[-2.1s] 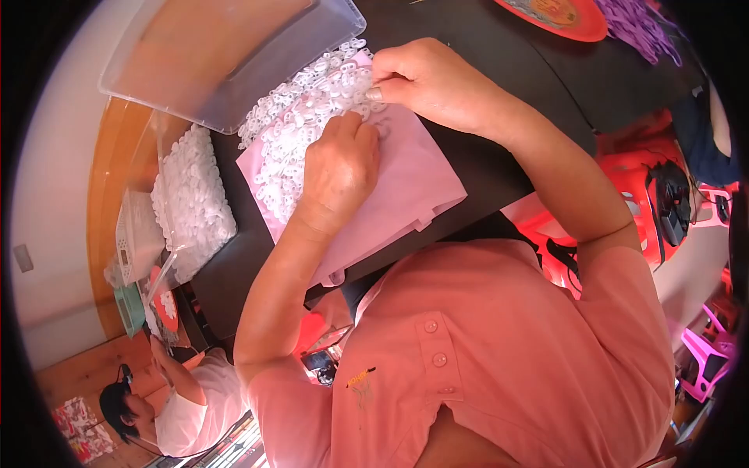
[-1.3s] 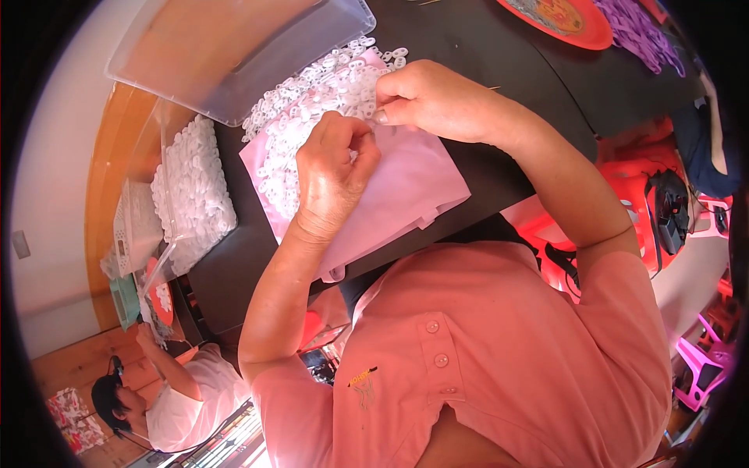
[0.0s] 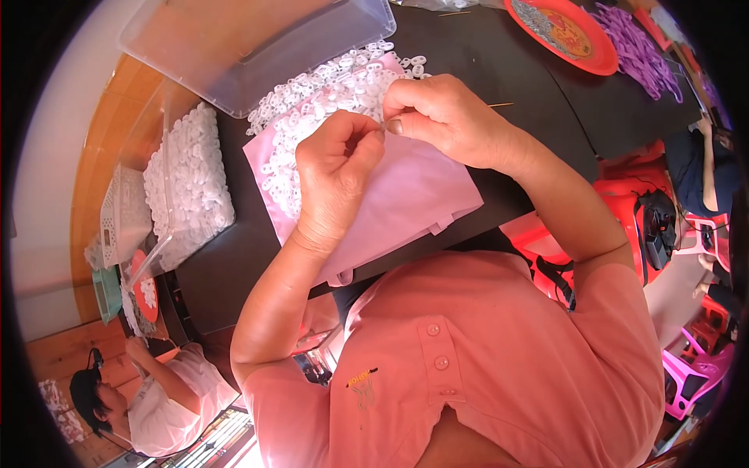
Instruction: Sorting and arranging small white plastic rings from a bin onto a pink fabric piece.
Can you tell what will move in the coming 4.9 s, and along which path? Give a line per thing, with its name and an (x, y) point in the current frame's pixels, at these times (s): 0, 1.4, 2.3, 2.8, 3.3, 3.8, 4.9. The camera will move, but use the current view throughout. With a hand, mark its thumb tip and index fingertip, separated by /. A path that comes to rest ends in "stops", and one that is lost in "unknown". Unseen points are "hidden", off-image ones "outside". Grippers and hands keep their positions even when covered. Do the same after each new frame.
left hand: (376, 137)/(378, 136) (366, 121)/(371, 125) (362, 139)/(360, 130) (362, 146)/(368, 136) (362, 144)/(371, 136) (363, 141)/(361, 136) (322, 131)/(322, 120)
right hand: (395, 123)/(399, 116) (389, 122)/(372, 114) (501, 21)/(502, 22) (429, 93)/(430, 87) (424, 174)/(421, 170) (425, 175)/(423, 170) (340, 124)/(341, 122)

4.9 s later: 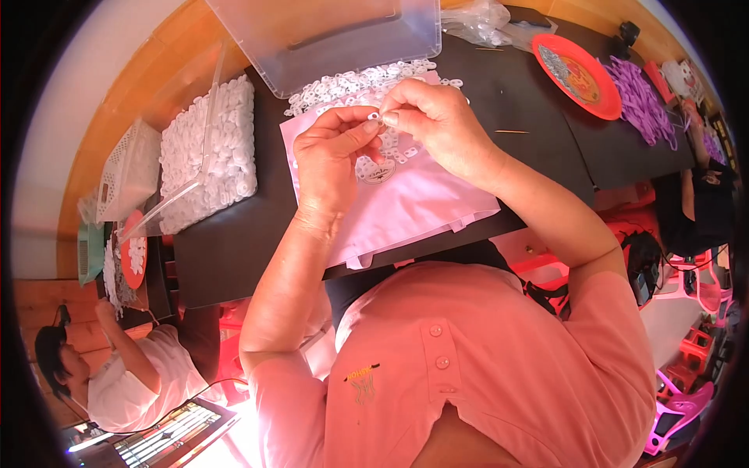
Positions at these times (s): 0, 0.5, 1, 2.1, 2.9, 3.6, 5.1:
small white plastic insert: (373, 117) (380, 119) (382, 121) (388, 125) (399, 138) hidden (363, 109)
left hand: (372, 121)/(373, 112) (377, 126)/(374, 116) (378, 130)/(374, 122) (386, 131)/(387, 133) (398, 144)/(388, 140) (291, 103)/(300, 103) (360, 118)/(366, 122)
right hand: (391, 118)/(390, 117) (395, 119)/(394, 119) (396, 122)/(397, 118) (399, 129)/(399, 124) (319, 135)/(308, 132) (336, 143)/(325, 141) (386, 102)/(376, 95)

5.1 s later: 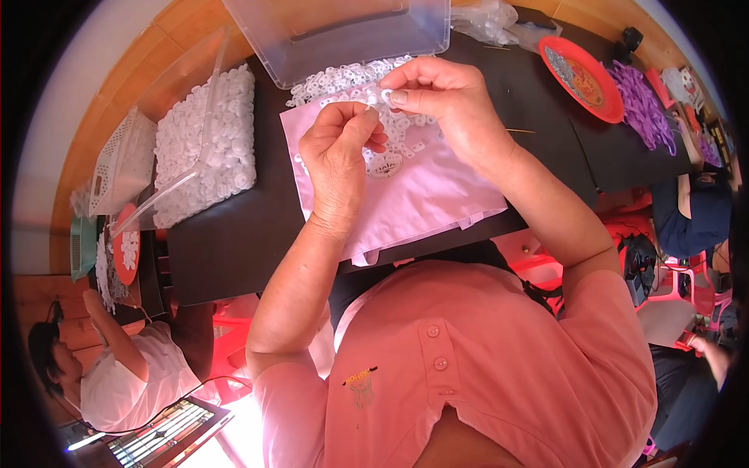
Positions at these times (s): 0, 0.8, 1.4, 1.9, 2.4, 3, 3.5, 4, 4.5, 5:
small white plastic insert: (372, 102) (391, 120) (388, 123) (389, 135) (388, 149) (388, 150) (382, 146) (385, 129) (384, 138) (185, 101)
small white oval plastic shell: (387, 96) (394, 115) (388, 117) (388, 129) (388, 144) (387, 146) (382, 143) (384, 123) (384, 135) (189, 99)
left hand: (369, 111)/(374, 115) (389, 125)/(386, 101) (399, 131)/(385, 105) (405, 145)/(388, 123) (411, 157)/(389, 136) (412, 160)/(387, 134) (406, 154)/(390, 134) (403, 145)/(387, 115) (405, 147)/(385, 127) (211, 91)/(185, 86)
right hand: (396, 95)/(385, 87) (402, 108)/(389, 88) (396, 110)/(396, 119) (392, 119)/(397, 139) (395, 131)/(402, 153) (393, 135)/(398, 149) (394, 136)/(398, 153) (397, 114)/(397, 130) (395, 125)/(401, 141) (415, 157)/(397, 162)

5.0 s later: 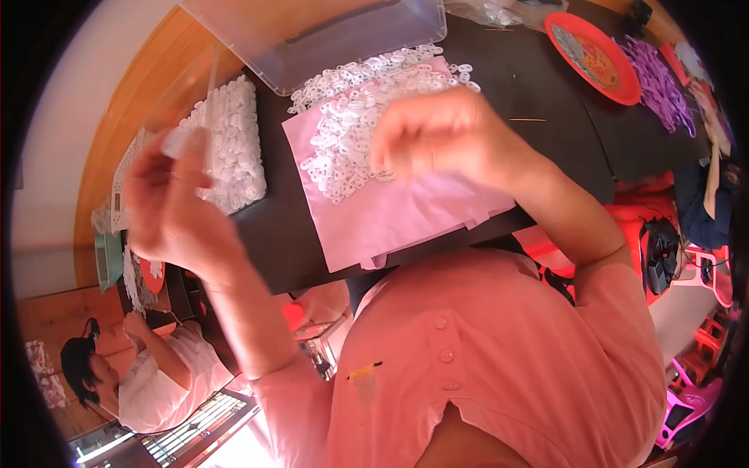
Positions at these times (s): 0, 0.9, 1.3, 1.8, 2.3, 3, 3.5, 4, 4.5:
left hand: (198, 130)/(173, 129) (412, 146)/(414, 144) (409, 145)/(408, 140) (394, 100)/(398, 109) (391, 115)/(386, 122) (391, 122)/(394, 122) (420, 127)/(409, 127) (418, 112)/(412, 113) (421, 113)/(415, 110)
right hand: (400, 173)/(383, 179) (566, 225)/(550, 202) (485, 141)/(489, 142) (422, 101)/(405, 90) (404, 86)/(402, 85) (413, 97)/(412, 93) (428, 98)/(425, 97) (432, 93)/(430, 88) (439, 95)/(437, 90)

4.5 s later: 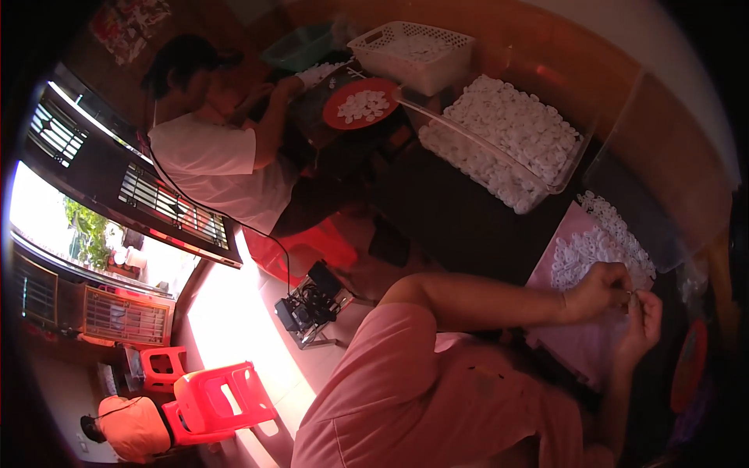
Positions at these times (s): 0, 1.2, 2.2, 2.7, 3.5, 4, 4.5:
small white plastic insert: hidden (619, 281) (619, 283) (620, 285) (617, 319) (623, 318) (609, 201)
left hand: (626, 299)/(626, 295) (615, 281)/(619, 277) (616, 280)/(615, 281) (617, 284)/(612, 287) (615, 318)/(614, 313) (617, 319)/(619, 312) (602, 199)/(604, 204)
right hand: (635, 299)/(637, 295) (627, 291)/(629, 289) (628, 297)/(629, 292) (621, 297)/(623, 291) (599, 227)/(596, 223) (590, 234)/(589, 225) (606, 259)/(615, 251)

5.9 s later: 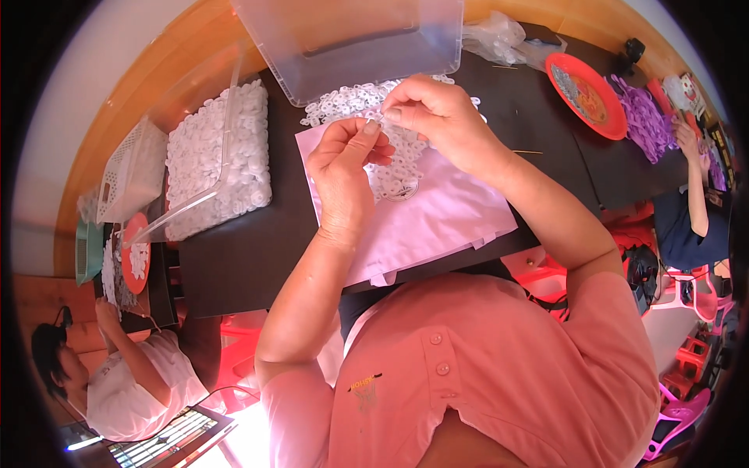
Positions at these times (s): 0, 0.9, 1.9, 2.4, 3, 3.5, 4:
small white plastic insert: (372, 117) (380, 118) (396, 139) (395, 139) (401, 161) (200, 120) hidden
small white oval plastic shell: (384, 115) (395, 108) (394, 128) (393, 131) (401, 157) (205, 117) hidden
left hand: (368, 123)/(375, 127) (373, 128)/(380, 132) (408, 147)/(393, 119) (407, 149)/(392, 127) (422, 168)/(404, 150) (210, 120)/(192, 113) (433, 156)/(439, 150)
right hand: (397, 114)/(395, 112) (402, 105)/(394, 97) (403, 123)/(390, 104) (401, 125)/(405, 140) (409, 150)/(416, 164) (463, 69)/(455, 85) (489, 58)/(486, 75)

